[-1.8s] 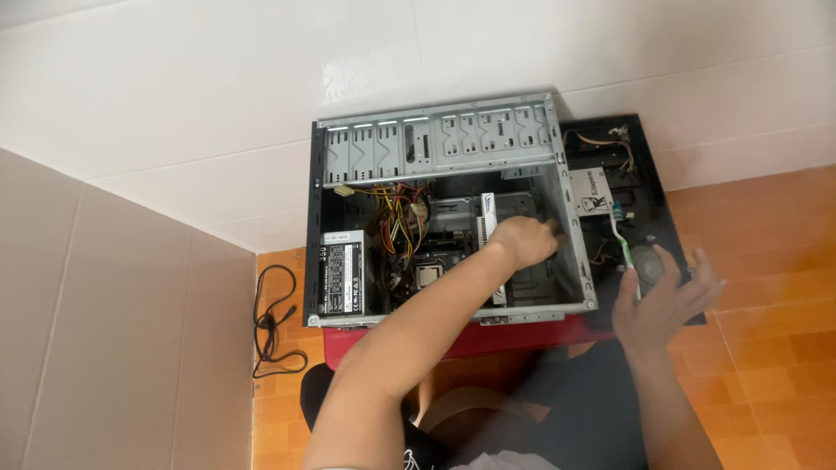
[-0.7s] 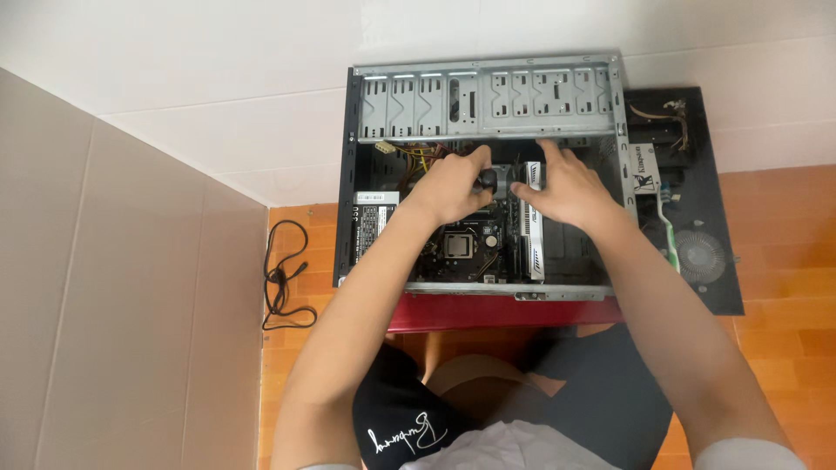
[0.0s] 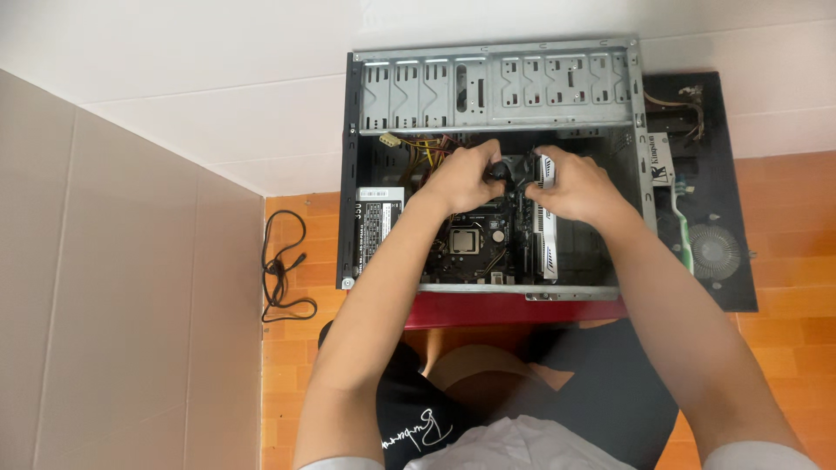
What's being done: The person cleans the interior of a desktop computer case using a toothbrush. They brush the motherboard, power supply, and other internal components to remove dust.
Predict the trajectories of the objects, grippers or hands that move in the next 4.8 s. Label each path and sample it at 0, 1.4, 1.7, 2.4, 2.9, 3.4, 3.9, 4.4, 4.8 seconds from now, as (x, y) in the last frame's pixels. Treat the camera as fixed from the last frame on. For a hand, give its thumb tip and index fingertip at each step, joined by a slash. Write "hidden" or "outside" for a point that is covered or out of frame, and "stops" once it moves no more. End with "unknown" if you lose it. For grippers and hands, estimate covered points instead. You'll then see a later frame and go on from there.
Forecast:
black-handled screwdriver: (496, 171) (525, 176) (529, 176) (525, 172) (523, 173) (519, 174) stops
left hand: (505, 189)/(495, 174) (506, 182)/(515, 167) (505, 195)/(510, 172) (521, 185)/(506, 177) (513, 178)/(519, 161) (514, 184)/(509, 168) (499, 196)/(513, 171) (512, 186)/(510, 165) (511, 182)/(506, 165)

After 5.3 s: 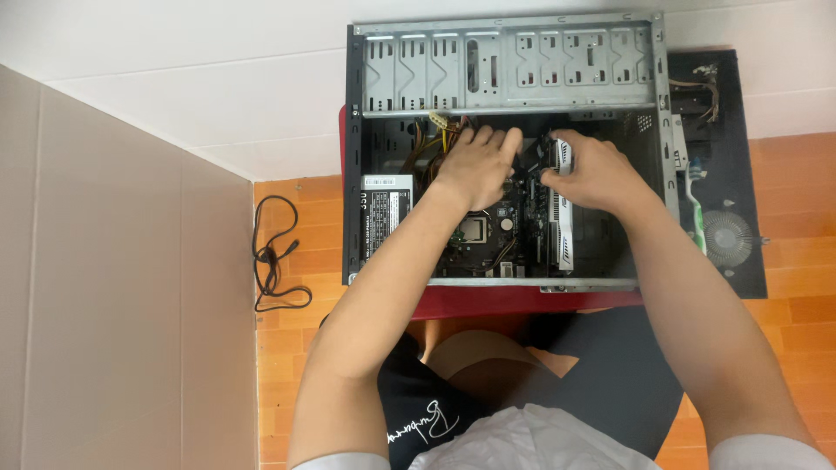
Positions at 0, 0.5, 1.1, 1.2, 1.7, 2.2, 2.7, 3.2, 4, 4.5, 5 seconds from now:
black-handled screwdriver: (517, 164) (513, 164) (510, 164) (514, 164) (517, 163) (515, 165) (518, 167) (517, 168) (525, 164) (534, 163) (533, 154)
left hand: (511, 174)/(511, 151) (500, 180)/(502, 149) (488, 182)/(497, 149) (500, 177)/(501, 149) (503, 174)/(506, 147) (500, 180)/(505, 150) (504, 193)/(511, 154) (499, 194)/(508, 155) (506, 194)/(517, 159) (525, 173)/(527, 148) (532, 166)/(518, 143)

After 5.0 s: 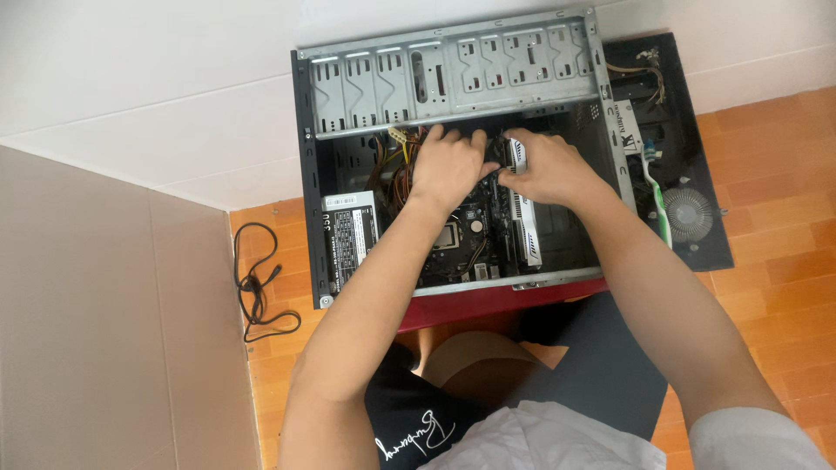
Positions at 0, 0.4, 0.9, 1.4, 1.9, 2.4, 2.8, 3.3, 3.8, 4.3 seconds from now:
black-handled screwdriver: (491, 155) (492, 160) (490, 160) (482, 157) (474, 167) (476, 170) (481, 169) (480, 169) stops
left hand: (492, 167)/(476, 147) (491, 168)/(482, 152) (489, 168)/(478, 153) (482, 165)/(470, 149) (460, 178)/(461, 154) (452, 196)/(462, 158) (464, 201)/(472, 163) (461, 188)/(466, 160) (472, 181)/(468, 156) (481, 172)/(463, 153)

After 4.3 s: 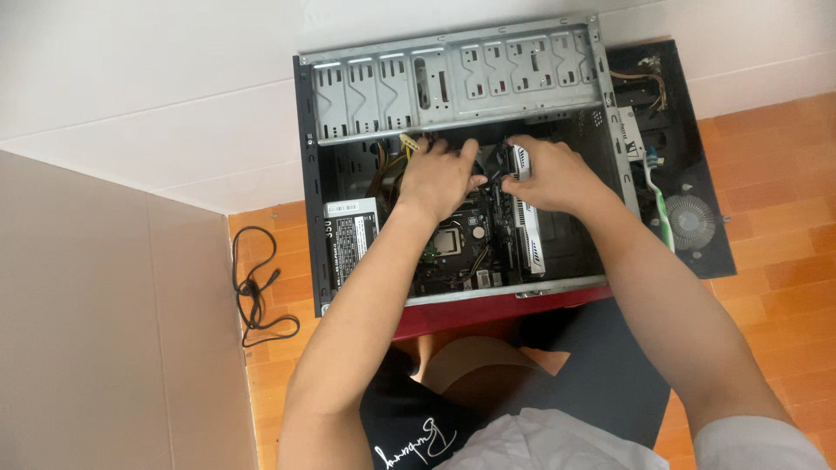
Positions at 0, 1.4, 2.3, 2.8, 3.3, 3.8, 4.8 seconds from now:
left hand: (483, 178)/(465, 159) (476, 178)/(462, 157) (477, 178)/(464, 157) (481, 178)/(467, 153) (479, 185)/(475, 159) (482, 186)/(480, 160) (482, 183)/(489, 159)

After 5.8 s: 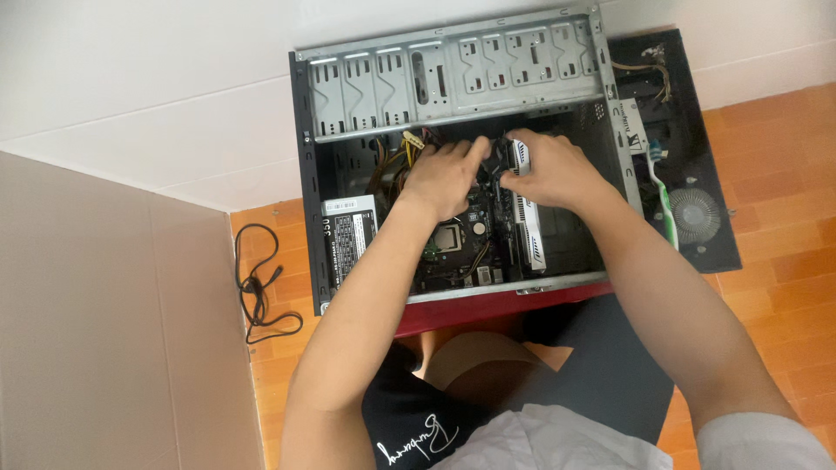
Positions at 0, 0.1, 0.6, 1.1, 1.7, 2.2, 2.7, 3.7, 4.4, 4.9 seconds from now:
black-handled screwdriver: (482, 172) (479, 168) (477, 162) (474, 165) (476, 165) (473, 165) (472, 159) (467, 163) (468, 175) (468, 184)
left hand: (476, 190)/(480, 157) (476, 178)/(474, 152) (476, 173)/(469, 151) (477, 166)/(458, 149) (480, 165)/(459, 148) (477, 167)/(458, 149) (475, 162)/(457, 142) (472, 169)/(455, 153) (473, 186)/(472, 169) (472, 197)/(473, 178)

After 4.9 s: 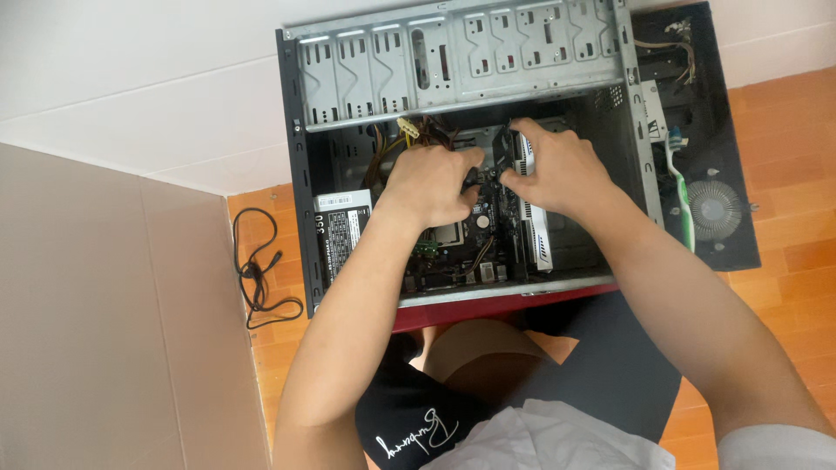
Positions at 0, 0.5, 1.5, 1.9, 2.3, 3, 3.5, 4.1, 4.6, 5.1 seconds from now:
black-handled screwdriver: (472, 178) (476, 181) (472, 152) (493, 143) (499, 137) (533, 114) (563, 106) (568, 105) (576, 100) (593, 89)
left hand: (476, 193)/(477, 171) (476, 196)/(481, 174) (464, 157)/(464, 135) (488, 168)/(480, 139) (511, 153)/(479, 139) (471, 163)/(471, 160) (483, 146)/(483, 148) (480, 157)/(478, 157) (473, 148)/(475, 155) (473, 111)/(481, 113)
right hand: (509, 174)/(514, 128) (508, 175)/(512, 129) (509, 174)/(513, 128) (502, 178)/(514, 119) (491, 184)/(508, 147) (514, 124)/(527, 135) (539, 113)/(549, 119) (544, 111)/(552, 114) (556, 101)/(556, 105) (599, 73)/(636, 59)

